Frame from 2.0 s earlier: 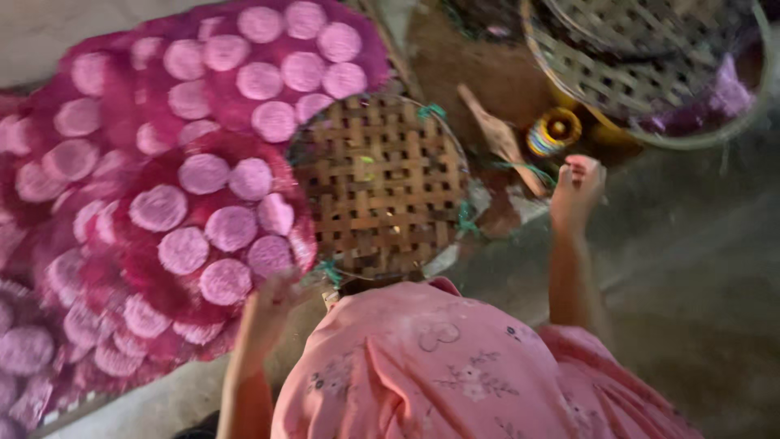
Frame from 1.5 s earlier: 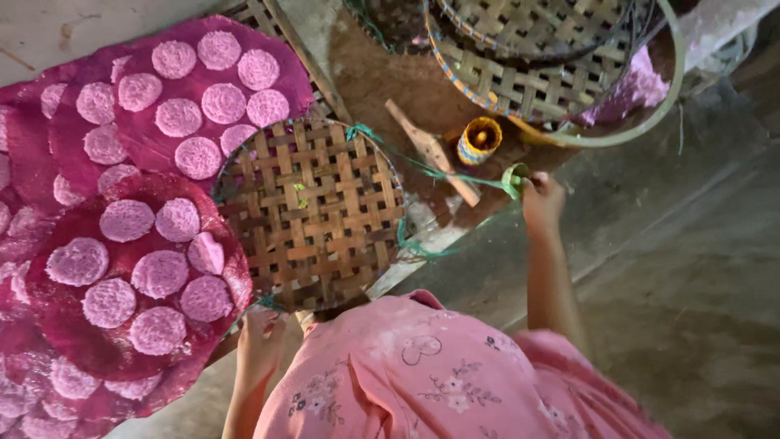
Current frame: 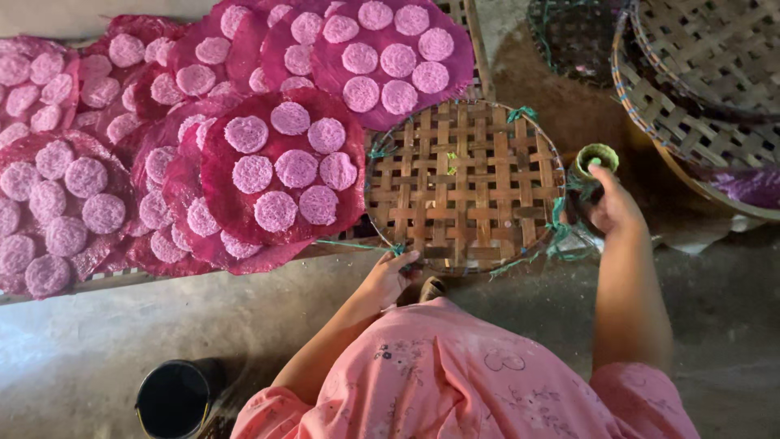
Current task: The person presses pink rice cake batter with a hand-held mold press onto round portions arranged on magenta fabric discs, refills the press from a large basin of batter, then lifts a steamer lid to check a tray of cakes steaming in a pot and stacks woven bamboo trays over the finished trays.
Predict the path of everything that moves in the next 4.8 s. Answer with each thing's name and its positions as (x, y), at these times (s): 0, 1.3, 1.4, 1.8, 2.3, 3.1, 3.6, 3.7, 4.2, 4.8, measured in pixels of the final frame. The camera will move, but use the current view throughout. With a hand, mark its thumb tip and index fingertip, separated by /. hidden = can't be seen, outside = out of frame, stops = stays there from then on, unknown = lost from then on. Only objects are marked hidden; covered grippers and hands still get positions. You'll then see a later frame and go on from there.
woven bamboo tray with green strings: (464, 185) (717, 176) outside outside outside outside outside outside outside outside
stack of colorful plastic caps: (587, 185) (665, 236) (685, 235) (751, 310) outside outside (735, 42) (725, 33) stops
light green plastic cap: (597, 161) hidden hidden outside outside hidden hidden hidden hidden hidden
left hand: (414, 251)/(414, 246) (549, 294)/(542, 268) (567, 290)/(560, 265) (621, 213)/(616, 183) (696, 84)/(684, 46) outside outside outside outside outside
right hand: (591, 160)/(577, 159) (726, 244)/(672, 218) (741, 257)/(687, 230) outside/(754, 287) outside outside/(764, 2) outside outside outside outside

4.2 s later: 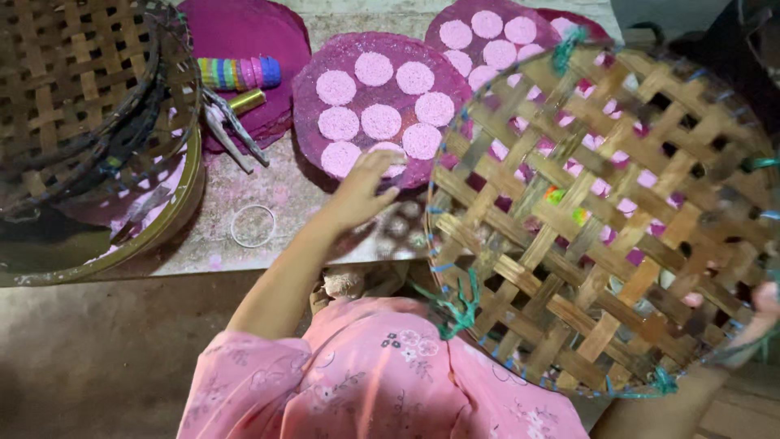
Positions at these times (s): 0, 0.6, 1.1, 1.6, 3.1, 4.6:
woven bamboo tray with green strings: (603, 219) (514, 266) (414, 204) (394, 163) (379, 105) (374, 119)
sheer purple fabric disc with pink cakes: (380, 112) (382, 96) (382, 103) (392, 163) (387, 119) (387, 140)
left hand: (397, 197)/(399, 159) (379, 151)/(376, 141) (398, 169)/(399, 157) (370, 209)/(366, 181) (206, 142)/(202, 110) (259, 227)/(261, 213)
right hand: (764, 302)/(734, 271) (630, 251)/(604, 240) (499, 191)/(481, 178) (500, 186)/(483, 178) (464, 143)/(452, 145) (480, 98)/(482, 88)

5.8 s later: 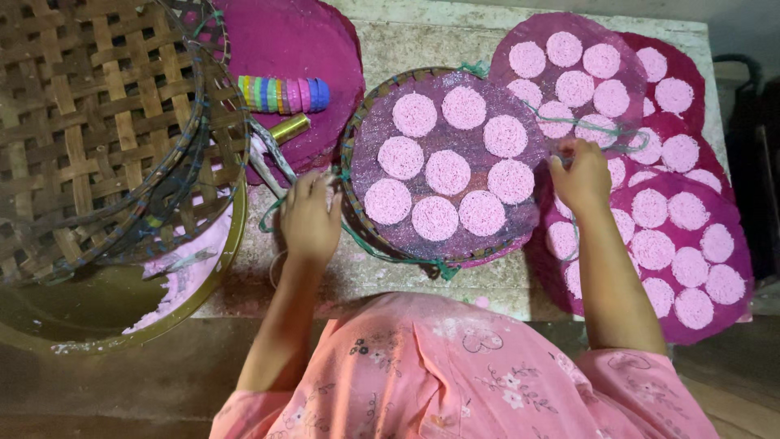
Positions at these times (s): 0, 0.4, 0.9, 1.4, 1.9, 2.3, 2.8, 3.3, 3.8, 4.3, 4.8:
dark blue plastic cap: hidden hidden hidden hidden (366, 112) (362, 130) stops
blue-violet plastic cap: hidden hidden hidden hidden (362, 103) (361, 123) (462, 249) (466, 242) stops
bright pink plastic cap: hidden hidden hidden hidden (367, 97) (366, 112) (468, 237) (547, 127) (513, 95) stops
brown woven bamboo tray: (83, 112) (83, 112) (83, 112) (83, 112) (83, 112) (83, 112) (83, 112) (83, 112) (83, 112) (68, 93) (138, 48)
left hand: (338, 195)/(326, 178) (361, 148)/(342, 129) (362, 142)/(353, 141) (351, 149)/(333, 132) (339, 176)/(331, 160) (338, 185)/(330, 168) (337, 200)/(332, 183) (299, 197)/(294, 177) (33, 228)/outside (9, 190)/outside (21, 124)/outside
right hand: (550, 158)/(562, 150) (536, 166)/(549, 156) (479, 114)/(489, 92) (275, 92)/(289, 71) (366, 89)/(366, 83) (367, 105)/(368, 97) (470, 228)/(465, 225) (558, 120)/(555, 110) (533, 84)/(534, 72) (539, 94)/(536, 79) (541, 107)/(538, 86)

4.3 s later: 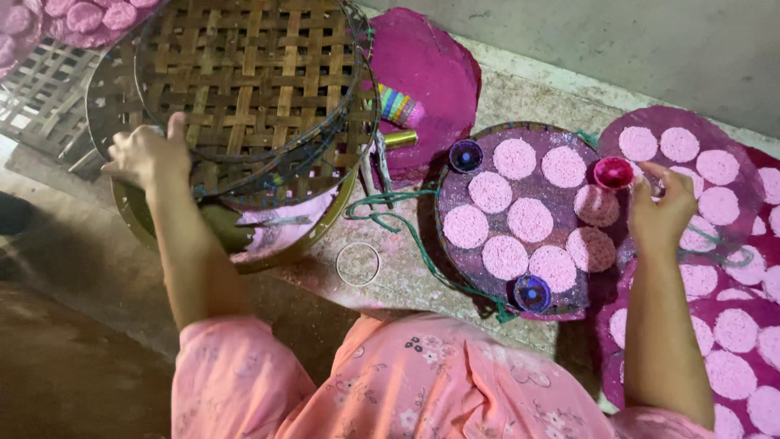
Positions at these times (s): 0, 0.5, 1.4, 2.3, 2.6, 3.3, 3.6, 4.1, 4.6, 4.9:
stack of colorful plastic caps: (400, 107) (400, 107) (400, 107) (400, 107) (400, 107) (400, 107) (400, 107) (400, 107) (390, 104) (384, 102)
brown woven bamboo tray: (246, 67) (322, 51) (523, 216) (537, 221) stops
magenta fabric disc with pink cakes: (725, 372) (725, 372) (725, 372) (742, 396) (740, 393) outside (677, 234) (553, 214) stops
left hand: (175, 125)/(148, 137) (223, 82)/(214, 50) (427, 197)/(420, 175) (704, 299)/(697, 290) (711, 307)/(699, 291) outside (599, 137)/(597, 117) (462, 168)/(457, 164) (429, 105)/(431, 88) (426, 111)/(425, 84)
right hand: (641, 185)/(643, 170) (646, 196)/(648, 177) (602, 268)/(629, 257) outside outside outside outside (659, 237)/(658, 239) (697, 279)/(710, 278) (705, 296)/(712, 293)

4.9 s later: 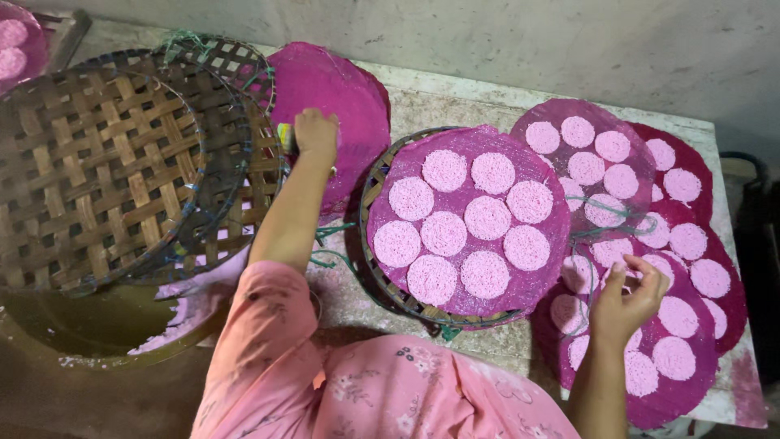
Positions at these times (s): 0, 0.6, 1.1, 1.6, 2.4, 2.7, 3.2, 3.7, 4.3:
mauve plastic cap: hidden (404, 196) (400, 152) (402, 155) (402, 155) (402, 155) (402, 155) (402, 155) hidden
pink plastic cap: hidden (392, 188) (373, 270) (456, 314) (456, 304) (456, 304) (456, 304) (456, 304) hidden
orange plastic cap: hidden (415, 199) (405, 147) (428, 138) (536, 161) (533, 161) (527, 163) (527, 163) hidden
light woven bamboo tray: (91, 177) (91, 177) (91, 177) (91, 177) (91, 177) (91, 177) (96, 168) (211, 138) (452, 207)
left hand: (336, 136)/(330, 110) (386, 196)/(405, 181) (382, 294)/(378, 244) (450, 340)/(460, 295) (456, 343)/(465, 278) (304, 250)/(283, 215) (36, 247)/(1, 259) (136, 236)/(80, 204) (355, 225)/(351, 198)
right hand: (619, 266)/(624, 262) (408, 226)/(415, 171) (398, 169)/(402, 127) (416, 157)/(431, 118) (520, 178)/(543, 140) (521, 171)/(554, 135) (535, 176)/(549, 153) (517, 222)/(529, 180) (535, 256)/(542, 249)

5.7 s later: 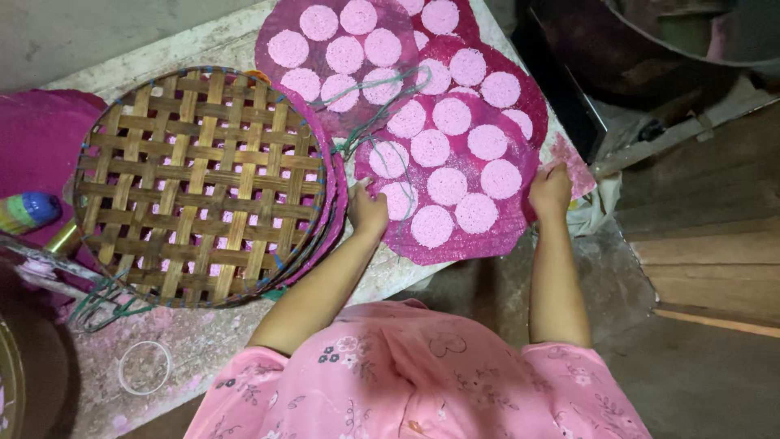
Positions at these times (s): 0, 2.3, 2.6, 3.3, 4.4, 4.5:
stack of colorful plastic caps: (28, 211) (28, 211) (28, 211) (28, 211) (20, 203) (50, 185)
magenta fabric disc with pink cakes: (448, 177) (656, 253) (339, 78) (204, 173) stops
left hand: (383, 189)/(369, 172) (541, 82)/(539, 91) outside (129, 200)/(115, 199) outside (79, 177)/(15, 164)

